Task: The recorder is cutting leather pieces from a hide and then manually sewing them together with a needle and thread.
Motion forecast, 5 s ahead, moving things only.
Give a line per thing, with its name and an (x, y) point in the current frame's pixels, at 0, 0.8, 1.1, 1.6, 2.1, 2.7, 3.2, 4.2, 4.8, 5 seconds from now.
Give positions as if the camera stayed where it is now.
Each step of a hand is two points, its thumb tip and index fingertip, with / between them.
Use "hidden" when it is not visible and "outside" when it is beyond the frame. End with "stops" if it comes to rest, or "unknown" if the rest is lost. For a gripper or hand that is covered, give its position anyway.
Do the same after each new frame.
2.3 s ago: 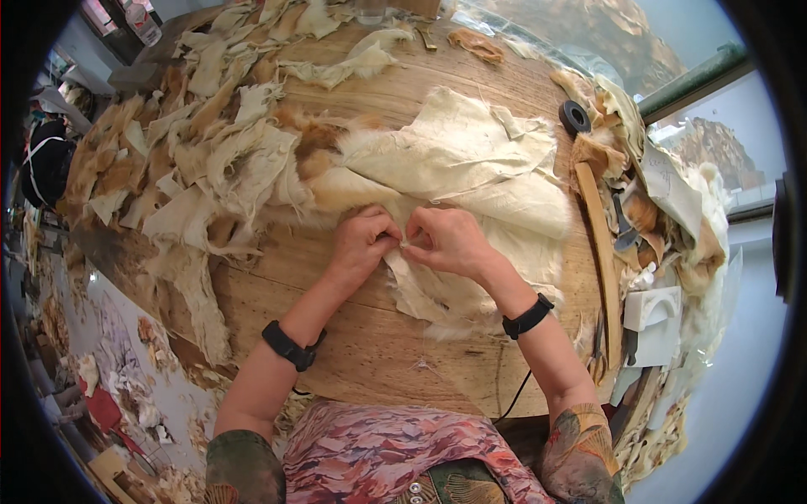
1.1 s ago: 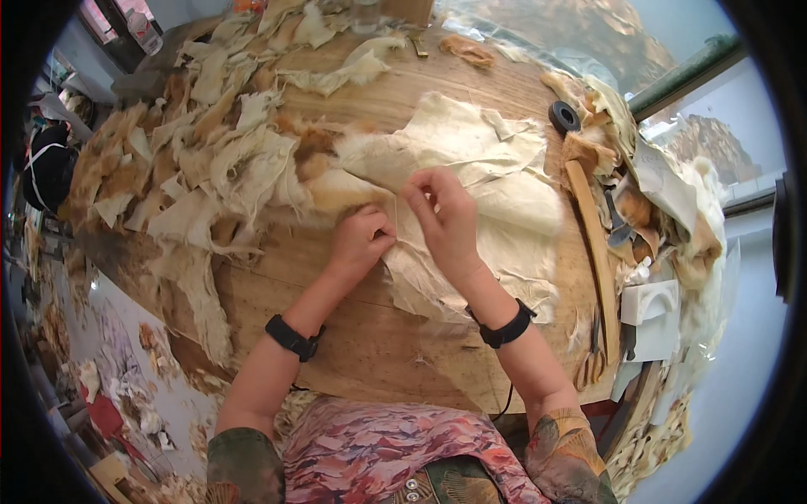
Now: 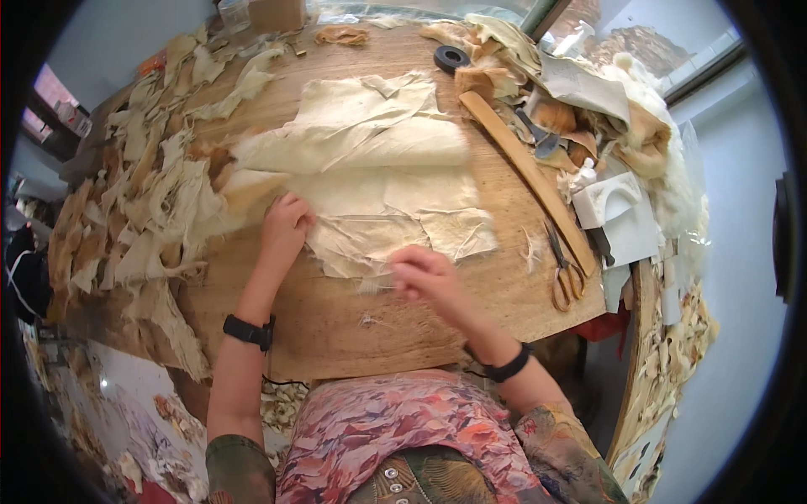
large cream fur hide panel: (372, 174) (378, 178) (378, 178) (372, 179) (373, 179) (373, 179) (373, 179) (373, 179) (366, 176) (358, 158)
curved-blade leather knife: (538, 136) (538, 136) (538, 136) (538, 136) (538, 136) (535, 134) (531, 123) (505, 239) (499, 220) (499, 150)
left hand: (304, 224)/(306, 225) (355, 292)/(350, 267) (360, 291)/(354, 267) (362, 267)/(361, 254) (385, 291)/(383, 276) (394, 303)/(389, 279) (388, 295)/(368, 267) (376, 292)/(372, 267) (356, 268)/(353, 264) (341, 216)/(343, 215)
right hand: (394, 267)/(390, 265) (618, 197)/(617, 196) (603, 197)/(603, 198) (524, 205)/(519, 193) (525, 129)/(527, 126) (538, 135)/(542, 124) (526, 124)/(533, 114) (501, 250)/(502, 233) (493, 228)/(492, 218) (487, 156)/(488, 151)

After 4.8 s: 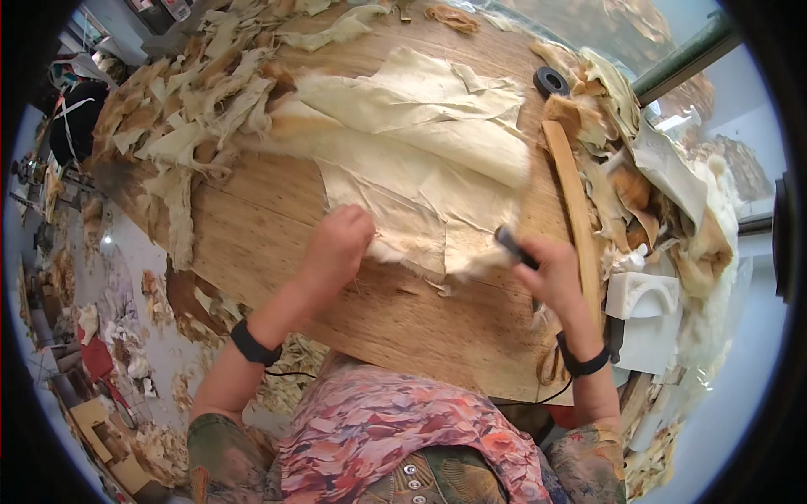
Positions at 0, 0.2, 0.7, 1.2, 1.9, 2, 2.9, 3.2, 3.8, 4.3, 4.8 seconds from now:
large cream fur hide panel: (416, 157) (416, 138) (414, 134) (416, 159) stops
curved-blade leather knife: (520, 256) (551, 184) (545, 173) (484, 220) (414, 223) (414, 223) (432, 209) (385, 215) (364, 227) (384, 202) (532, 247)
small cream hide offcut: hidden hidden hidden hidden hidden hidden (381, 258) (379, 261) (374, 262) (366, 262) (355, 291)
left hand: (364, 239)/(363, 234) (372, 184)/(374, 183) (372, 168)/(378, 165) (342, 253)/(348, 243) (386, 273)/(385, 259) (386, 273)/(385, 259) (378, 274)/(379, 261) (378, 282)/(382, 269) (379, 287)/(379, 272) (365, 271)/(366, 264) (340, 282)/(349, 273)
right hand: (515, 264)/(519, 255) (542, 190)/(546, 186) (540, 179)/(546, 178) (485, 248)/(492, 256) (404, 234)/(398, 222) (403, 235)/(397, 223) (423, 219)/(416, 205) (379, 233)/(365, 220) (363, 249)/(348, 242) (385, 209)/(375, 196) (521, 239)/(531, 256)

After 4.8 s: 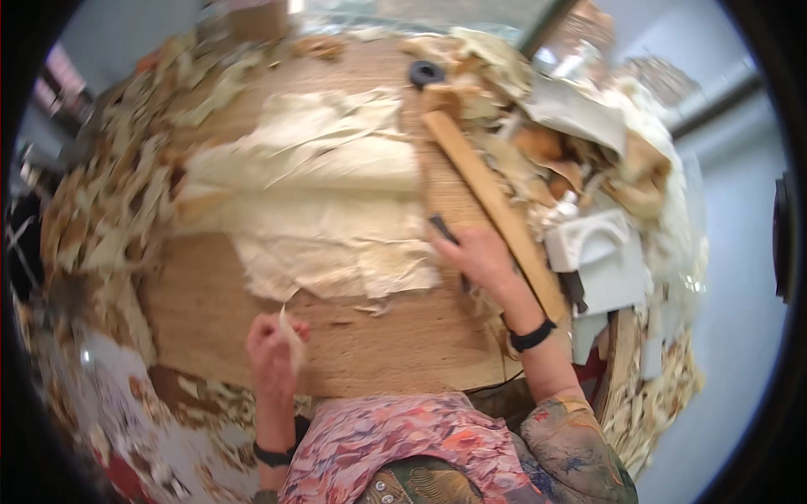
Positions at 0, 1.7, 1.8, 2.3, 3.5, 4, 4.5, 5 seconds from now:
small cream hide offcut: (291, 338) (200, 286) stops
large pale hide scrap: (110, 248) (110, 248) (110, 248) (110, 248) (115, 212) (112, 211) (121, 225) (101, 152)
left hand: (280, 333)/(286, 322) (249, 331)/(238, 313) (158, 329)/(152, 322) (97, 285)/(93, 278) (104, 192)/(103, 188) (96, 222)/(95, 210) (98, 244)/(100, 235) (125, 169)/(116, 157)
right hand: (440, 237)/(458, 248) (417, 387)/(421, 381) (358, 367)/(361, 359) (312, 348)/(319, 343) (319, 349)/(326, 347) (305, 351)/(310, 349) (305, 355)/(309, 354) (310, 355)/(314, 354)

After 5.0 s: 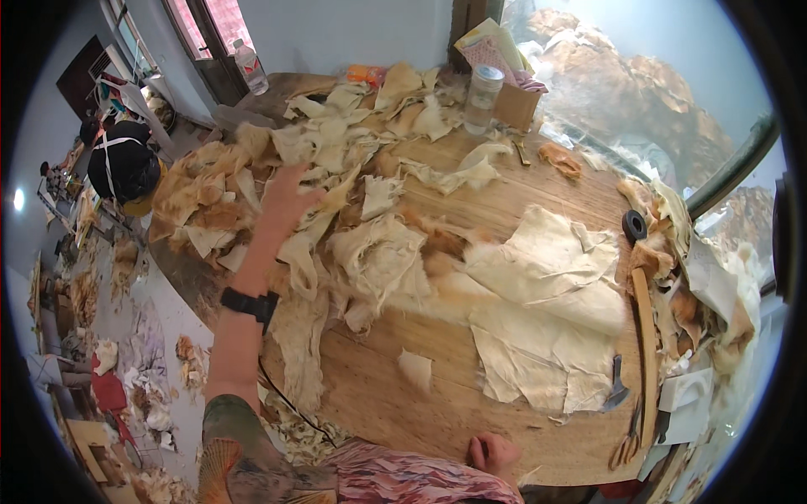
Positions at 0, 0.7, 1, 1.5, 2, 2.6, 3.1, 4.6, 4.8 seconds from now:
tan fur scrap: hidden (358, 194) (362, 174) hidden hidden hidden hidden hidden hidden
long cream hide strip: (463, 171) (463, 171) (463, 171) (478, 162) (481, 186) stops
small triangular fur patch: hidden hidden hidden hidden hidden (464, 401) (504, 435) (491, 403) (491, 404)
left hand: (317, 190)/(305, 169) (317, 198)/(320, 195) (325, 180)/(328, 175) (455, 194)/(469, 179) (479, 208)/(481, 201) (441, 419)/(449, 408) (485, 447)/(493, 439) (508, 429)/(519, 406) (508, 431)/(523, 407)
right hand: (473, 441)/(478, 441) (472, 442)/(476, 441) (469, 440)/(474, 440) (465, 441)/(472, 440) (462, 445)/(469, 443) (473, 444)/(477, 439) (515, 444)/(518, 433) (524, 385)/(525, 384) (524, 387)/(524, 385)

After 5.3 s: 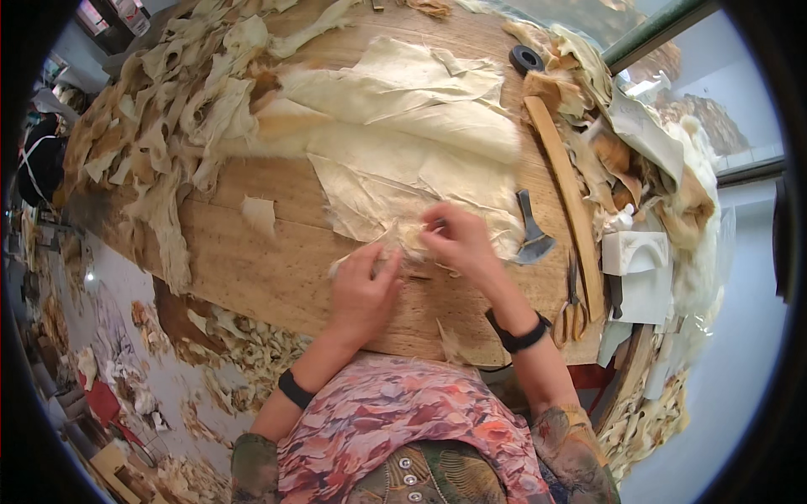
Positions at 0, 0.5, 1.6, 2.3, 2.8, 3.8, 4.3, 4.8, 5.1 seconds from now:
scissors with tan handles: (571, 302) (568, 298) (468, 306) (465, 301) (450, 300) (533, 292) (560, 306) stops
small triangular fur patch: (376, 252) (368, 246) (390, 270) (391, 268) (405, 273) (398, 273) (369, 256) (379, 258) (371, 256)
left hand: (395, 284)/(397, 254) (365, 261)/(364, 244) (397, 274)/(398, 268) (397, 277)/(400, 269) (405, 284)/(409, 274) (388, 275)/(389, 270) (374, 277)/(385, 250) (376, 274)/(385, 247) (367, 276)/(375, 243)
right hand: (426, 233)/(428, 222) (561, 308)/(570, 295) (467, 342)/(476, 297) (466, 334)/(473, 293) (441, 339)/(453, 288) (516, 305)/(535, 285) (505, 288)/(511, 257) (459, 305)/(464, 301) (574, 307)/(570, 297)

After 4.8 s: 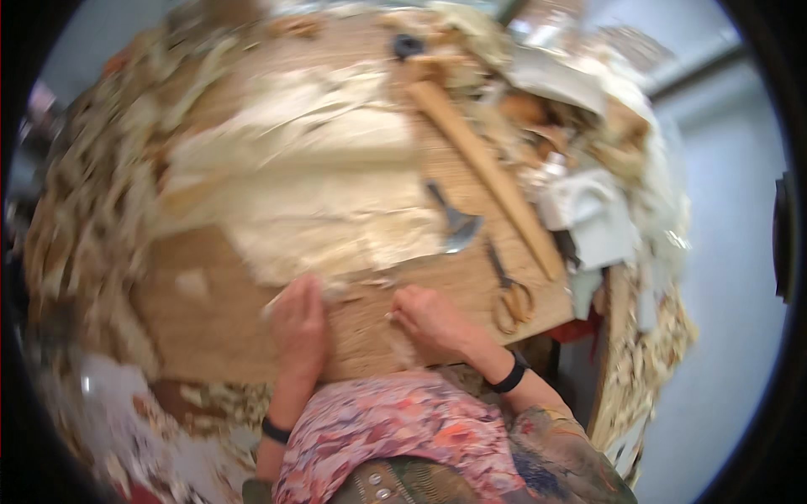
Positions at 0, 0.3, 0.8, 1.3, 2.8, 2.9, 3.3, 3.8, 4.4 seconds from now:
small triangular fur patch: (309, 292) (303, 293) (300, 295) (297, 292) (295, 279) stops
left hand: (313, 308)/(311, 281) (308, 311)/(301, 280) (311, 311)/(296, 282) (322, 310)/(311, 286) (300, 286)/(287, 276) (299, 285)/(287, 276) (303, 288)/(292, 276) (295, 280)/(291, 277) (295, 280)/(291, 280)
right hand: (401, 312)/(405, 306) (520, 275)/(514, 267) (555, 192)/(555, 193) (406, 225)/(408, 223) (308, 268)/(304, 263) (307, 267)/(303, 262) (310, 273)/(303, 262) (308, 268)/(303, 262) (297, 253)/(298, 253)

